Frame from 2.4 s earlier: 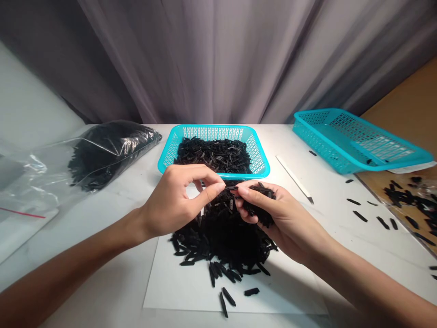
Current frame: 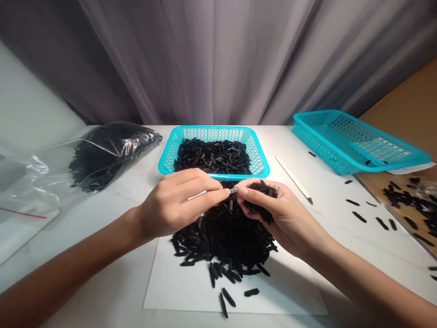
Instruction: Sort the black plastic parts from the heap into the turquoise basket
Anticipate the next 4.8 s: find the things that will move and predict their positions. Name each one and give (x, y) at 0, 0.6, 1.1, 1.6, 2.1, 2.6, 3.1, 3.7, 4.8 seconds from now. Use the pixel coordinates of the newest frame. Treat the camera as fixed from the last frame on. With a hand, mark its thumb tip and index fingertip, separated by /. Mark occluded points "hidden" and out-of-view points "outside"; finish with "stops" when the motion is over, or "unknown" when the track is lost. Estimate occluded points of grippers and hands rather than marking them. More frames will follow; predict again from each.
handful of black plastic parts: (262, 200) (262, 201) (251, 205) (248, 212) (250, 210) (257, 206) stops
slim black plastic part: hidden hidden hidden (229, 197) (227, 195) (229, 187) (229, 186) hidden hidden
left hand: (218, 193)/(229, 201) (223, 189)/(229, 193) (232, 209)/(238, 190) (228, 198)/(233, 192) (231, 199)/(232, 192) (226, 186)/(228, 179) (227, 184)/(224, 181) (234, 195)/(234, 192) (229, 187)/(227, 182)
right hand: (237, 185)/(241, 198) (236, 189)/(243, 200) (244, 180)/(237, 183) (233, 192)/(226, 191) (229, 195)/(227, 195) (236, 187)/(234, 189) (236, 184)/(236, 190) (235, 186)/(239, 198) (237, 182)/(240, 198)

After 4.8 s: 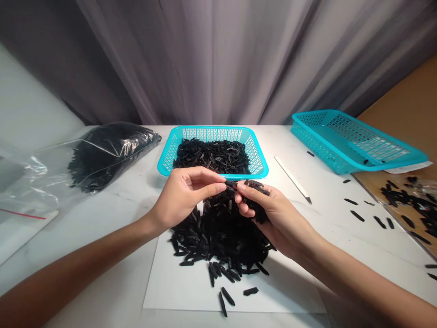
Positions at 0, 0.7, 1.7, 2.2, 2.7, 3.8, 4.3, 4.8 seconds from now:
handful of black plastic parts: (256, 202) (256, 202) (245, 213) (245, 211) (250, 207) (254, 203) (255, 203) (257, 199)
slim black plastic part: hidden hidden (232, 198) (227, 196) (226, 194) (230, 189) stops
left hand: (228, 186)/(226, 182) (228, 192)/(223, 186) (228, 199)/(233, 198) (223, 195)/(229, 195) (223, 197)/(229, 188) (225, 191)/(225, 193) (225, 190)/(224, 190) (228, 192)/(227, 190)
right hand: (236, 182)/(239, 198) (236, 182)/(240, 198) (218, 214)/(221, 212) (226, 197)/(227, 206) (230, 190)/(233, 206) (232, 183)/(237, 202) (233, 185)/(238, 203) (231, 192)/(235, 193)

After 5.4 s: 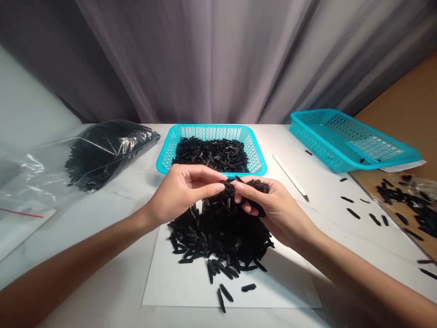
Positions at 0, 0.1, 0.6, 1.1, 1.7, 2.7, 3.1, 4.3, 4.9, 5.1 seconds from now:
handful of black plastic parts: (255, 197) (254, 197) (251, 200) (237, 201) hidden hidden hidden hidden hidden hidden
handful of black plastic parts: hidden hidden hidden hidden hidden (220, 196) (227, 209) (241, 212) (243, 210) (245, 208)
slim black plastic part: hidden hidden hidden hidden hidden hidden hidden (222, 196) (224, 192) (227, 188)
left hand: (226, 186)/(228, 180) (225, 185)/(227, 177) (201, 159)/(197, 139) (237, 210)/(237, 180) (221, 273)/(236, 193) (230, 209)/(237, 195) (234, 222)/(250, 202) (220, 193)/(228, 190) (220, 189)/(225, 186) (221, 188)/(225, 185)
right hand: (232, 185)/(237, 196) (233, 182)/(235, 194) (231, 182)/(227, 190) (240, 173)/(222, 182) (244, 246)/(230, 190) (240, 172)/(216, 187) (230, 185)/(223, 191) (227, 194)/(219, 194) (227, 190)/(226, 205) (229, 186)/(226, 201)

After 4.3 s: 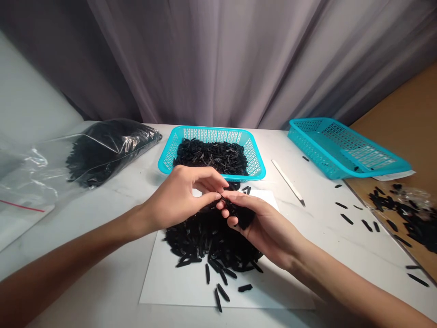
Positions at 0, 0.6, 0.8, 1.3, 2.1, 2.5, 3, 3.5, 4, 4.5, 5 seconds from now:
handful of black plastic parts: (241, 212) (243, 211) (245, 209) (250, 206) (254, 204) (254, 204) (252, 205) (253, 208) (253, 207) (248, 212) (246, 211)
slim black plastic part: (223, 197) (224, 193) (228, 189) (232, 187) (233, 185) (223, 172) hidden hidden hidden hidden hidden
left hand: (221, 194)/(229, 191) (221, 190)/(226, 187) (222, 189)/(226, 186) (229, 193)/(226, 185) (228, 189)/(224, 181) (216, 170)/(214, 170) (231, 196)/(233, 195) (227, 186)/(227, 182) (224, 183)/(223, 181) (229, 205)/(231, 203) (225, 202)/(226, 202)
right hand: (228, 195)/(220, 194) (228, 191)/(226, 205) (230, 187)/(226, 201) (236, 184)/(235, 199) (240, 183)/(241, 197) (241, 182)/(243, 198) (234, 189)/(236, 200) (237, 186)/(233, 194) (241, 184)/(232, 192) (239, 188)/(228, 197) (236, 191)/(224, 195)

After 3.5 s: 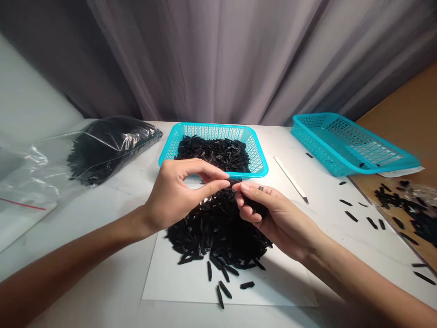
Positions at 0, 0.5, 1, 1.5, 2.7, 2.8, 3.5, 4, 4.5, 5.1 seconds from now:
left hand: (228, 183)/(228, 179) (226, 180)/(225, 178) (231, 202)/(233, 201) (227, 199)/(227, 200) (228, 190)/(227, 188) (228, 189)/(227, 187) (232, 203)/(233, 198) (228, 190)/(227, 187) (229, 190)/(226, 187) (222, 178)/(219, 178)
right hand: (239, 184)/(235, 192) (243, 181)/(234, 189) (240, 185)/(230, 194) (237, 189)/(226, 192) (235, 187)/(235, 200) (235, 187)/(235, 200) (235, 197)/(225, 189) (235, 190)/(235, 197) (236, 187)/(240, 198) (238, 184)/(234, 194)

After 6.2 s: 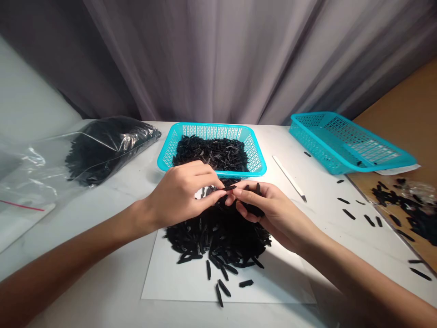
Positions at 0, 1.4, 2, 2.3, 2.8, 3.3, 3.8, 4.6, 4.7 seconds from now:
handful of black plastic parts: (253, 204) (254, 200) (241, 210) (245, 197) (244, 199) (246, 202) (250, 199) stops
slim black plastic part: (229, 189) (204, 161) hidden hidden hidden hidden hidden hidden hidden
left hand: (224, 189)/(223, 190) (202, 164)/(204, 155) (225, 197)/(231, 197) (222, 190)/(225, 191) (227, 193)/(236, 180) (227, 188)/(229, 186) (229, 189)/(227, 186) (230, 193)/(230, 184) (231, 193)/(229, 184)
right hand: (231, 190)/(234, 202) (242, 179)/(233, 181) (233, 192)/(224, 187) (230, 193)/(222, 185) (228, 193)/(225, 196) (231, 187)/(230, 195) (234, 183)/(235, 191) (231, 186)/(235, 195) (231, 186)/(234, 196)

